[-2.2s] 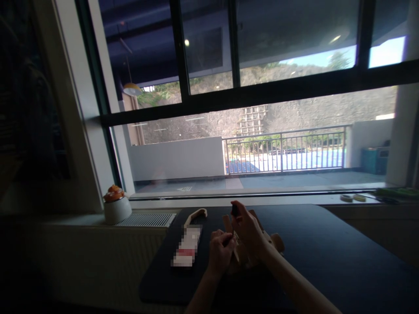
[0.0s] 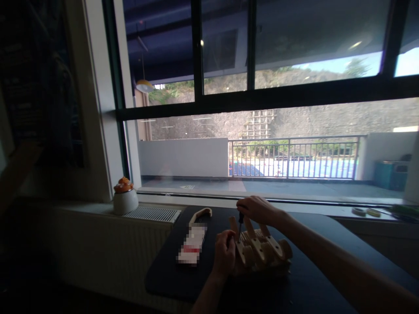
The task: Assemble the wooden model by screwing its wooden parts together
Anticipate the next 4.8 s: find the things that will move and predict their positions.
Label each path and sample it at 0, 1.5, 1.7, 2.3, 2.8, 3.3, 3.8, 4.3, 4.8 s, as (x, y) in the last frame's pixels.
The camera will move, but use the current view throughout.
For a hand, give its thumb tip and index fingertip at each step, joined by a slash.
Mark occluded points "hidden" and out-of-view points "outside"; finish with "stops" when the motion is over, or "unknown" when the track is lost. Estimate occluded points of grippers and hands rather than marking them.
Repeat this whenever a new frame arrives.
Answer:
right hand: (237, 209)/(240, 209) (241, 210)/(237, 213) (238, 209)/(238, 214) (235, 212)/(237, 209) (236, 211)/(240, 215) (237, 213)/(237, 217) (239, 215)/(236, 216) (232, 215)/(236, 217) (239, 210)/(240, 211)

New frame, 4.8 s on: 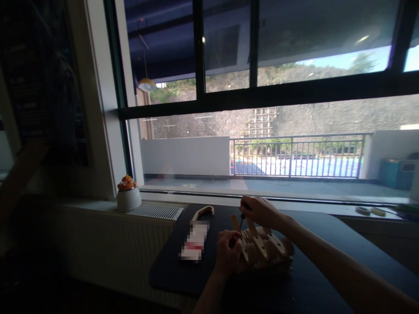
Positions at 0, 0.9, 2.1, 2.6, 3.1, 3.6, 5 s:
right hand: (241, 208)/(242, 209) (241, 213)/(242, 215) (238, 211)/(239, 209) (239, 210)/(240, 209) (238, 214)/(238, 207) stops

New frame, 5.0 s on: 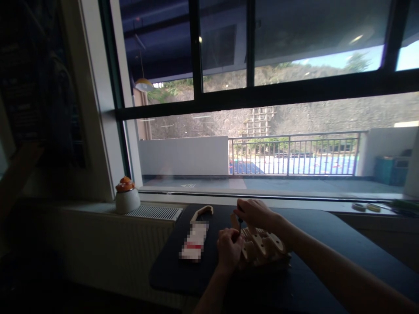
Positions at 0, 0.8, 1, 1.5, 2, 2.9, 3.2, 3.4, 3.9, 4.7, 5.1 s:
left hand: (239, 235)/(240, 235) (240, 236)/(240, 235) (239, 235)/(240, 236) (239, 235)/(240, 236) (239, 235)/(240, 235) (233, 231)/(234, 228) (231, 233)/(232, 229) (229, 235)/(230, 228) (236, 239)/(241, 234) stops

